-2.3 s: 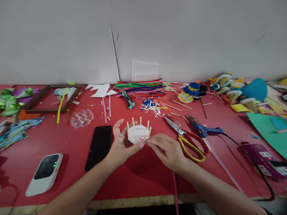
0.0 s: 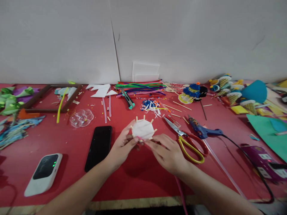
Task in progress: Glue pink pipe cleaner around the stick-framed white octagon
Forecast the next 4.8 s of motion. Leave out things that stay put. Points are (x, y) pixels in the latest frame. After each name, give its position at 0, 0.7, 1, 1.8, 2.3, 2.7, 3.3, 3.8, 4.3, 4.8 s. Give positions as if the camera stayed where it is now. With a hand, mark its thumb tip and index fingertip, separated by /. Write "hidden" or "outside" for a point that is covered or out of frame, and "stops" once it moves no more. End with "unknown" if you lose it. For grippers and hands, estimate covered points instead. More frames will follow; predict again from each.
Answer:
long pink pipe cleaner: (178, 181) (178, 182) (179, 183) (180, 183) (180, 183) (180, 183) (182, 186) (183, 185) (183, 185) (177, 180)
right hand: (153, 146)/(143, 143) (152, 146)/(143, 143) (149, 147)/(142, 142) (150, 147)/(143, 144) (151, 146)/(144, 147) (149, 149)/(143, 149) (148, 149)/(142, 147) (152, 144)/(145, 140) (153, 142)/(147, 139) (154, 144)/(149, 143)

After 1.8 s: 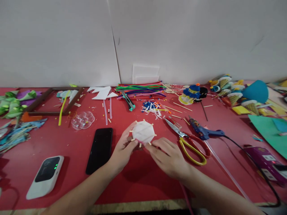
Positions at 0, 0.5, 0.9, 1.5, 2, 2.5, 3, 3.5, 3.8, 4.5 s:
left hand: (140, 139)/(135, 124) (139, 138)/(134, 123) (140, 139)/(134, 123) (140, 139)/(135, 123) (142, 140)/(137, 126) (142, 140)/(138, 129) (141, 139)/(133, 125) (140, 139)/(134, 123) (140, 140)/(134, 122) (139, 143)/(140, 128)
right hand: (151, 149)/(144, 146) (152, 148)/(145, 149) (150, 151)/(144, 151) (149, 151)/(143, 148) (153, 146)/(146, 142) (154, 144)/(148, 141) (155, 145)/(150, 144) (157, 147)/(148, 142) (159, 148)/(148, 144) (155, 148)/(146, 145)

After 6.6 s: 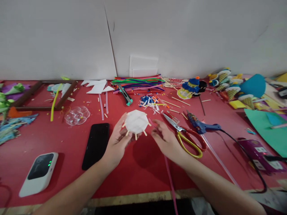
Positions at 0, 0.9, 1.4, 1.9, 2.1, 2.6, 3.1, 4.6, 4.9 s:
white octagon with wooden sticks: (136, 122) (139, 126) (139, 127) (138, 128) (139, 129) (139, 130) (139, 130) (138, 140) (138, 140)
left hand: (133, 131)/(126, 115) (134, 138)/(130, 120) (143, 140)/(131, 120) (143, 141)/(132, 122) (144, 142)/(131, 122) (143, 144)/(132, 122) (145, 144)/(136, 124) (123, 125)/(128, 123) (119, 129)/(132, 126)
right hand: (152, 132)/(150, 124) (150, 134)/(149, 132) (148, 139)/(146, 137) (148, 142)/(145, 138) (148, 142)/(145, 139) (148, 143)/(145, 141) (149, 142)/(145, 142) (153, 130)/(148, 130) (149, 130)/(141, 125)

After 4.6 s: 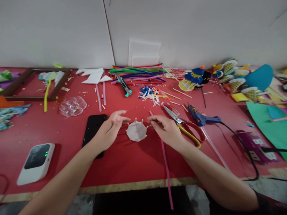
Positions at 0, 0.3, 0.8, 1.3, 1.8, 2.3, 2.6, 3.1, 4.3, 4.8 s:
left hand: (120, 116)/(126, 115) (116, 120)/(130, 117) (124, 123)/(130, 116) (124, 123)/(130, 114) (123, 122)/(129, 114) (125, 121)/(131, 117) (123, 127)/(130, 124) (129, 129)/(129, 129) (125, 135)/(127, 132) (128, 134)/(129, 135)
right hand: (152, 122)/(146, 121) (147, 122)/(139, 117) (144, 122)/(141, 124) (146, 123)/(143, 125) (146, 123)/(142, 125) (153, 122)/(149, 120) (150, 124)/(144, 124) (148, 124)/(146, 126) (152, 135)/(149, 135) (150, 134)/(149, 136)

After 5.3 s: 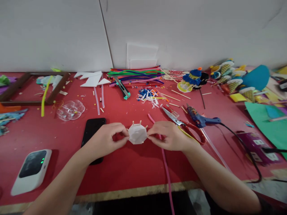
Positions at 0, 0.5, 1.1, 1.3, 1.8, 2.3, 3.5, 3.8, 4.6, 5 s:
white octagon with wooden sticks: (137, 134) (137, 134) (137, 134) (137, 134) (135, 135) (138, 126) stops
left hand: (127, 138)/(128, 140) (127, 138)/(128, 141) (127, 130)/(125, 130) (126, 131)/(130, 129) (126, 129)/(129, 130) (123, 126)/(128, 123) (133, 140)/(141, 132) (132, 136)/(139, 125) (136, 138)/(130, 113) (133, 134)/(128, 112)
right hand: (150, 138)/(147, 138) (148, 147)/(143, 148) (154, 125)/(148, 124) (149, 128)/(146, 128) (147, 131)/(143, 130) (146, 133)/(141, 132) (151, 132)/(144, 135) (150, 134)/(145, 137) (152, 127)/(149, 123) (147, 127)/(146, 128)

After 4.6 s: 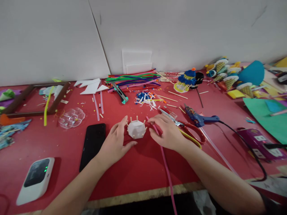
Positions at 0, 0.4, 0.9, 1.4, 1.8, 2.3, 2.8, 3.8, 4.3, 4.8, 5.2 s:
white octagon with wooden sticks: (136, 129) (136, 128) (134, 122) (136, 123) (136, 123) (132, 131) (128, 128) (126, 124) stops
long pink pipe cleaner: (166, 165) (166, 165) (166, 165) (166, 165) (166, 165) (166, 165) (166, 165) (144, 128) (154, 123) (177, 160) (164, 160)
left hand: (136, 142)/(128, 117) (133, 138)/(126, 117) (129, 134)/(126, 119) (128, 134)/(126, 118) (129, 135)/(126, 119) (139, 147)/(133, 120) (133, 140)/(133, 130) (131, 133)/(124, 117) (131, 134)/(120, 113) (130, 137)/(127, 119) (134, 137)/(122, 114)
right hand: (151, 130)/(147, 126) (146, 130)/(145, 131) (152, 135)/(145, 126) (149, 140)/(144, 129) (149, 139)/(145, 130) (148, 136)/(142, 136) (145, 136)/(140, 134) (150, 129)/(147, 130) (156, 127)/(155, 127) (149, 124)/(149, 124) (151, 122)/(153, 120)

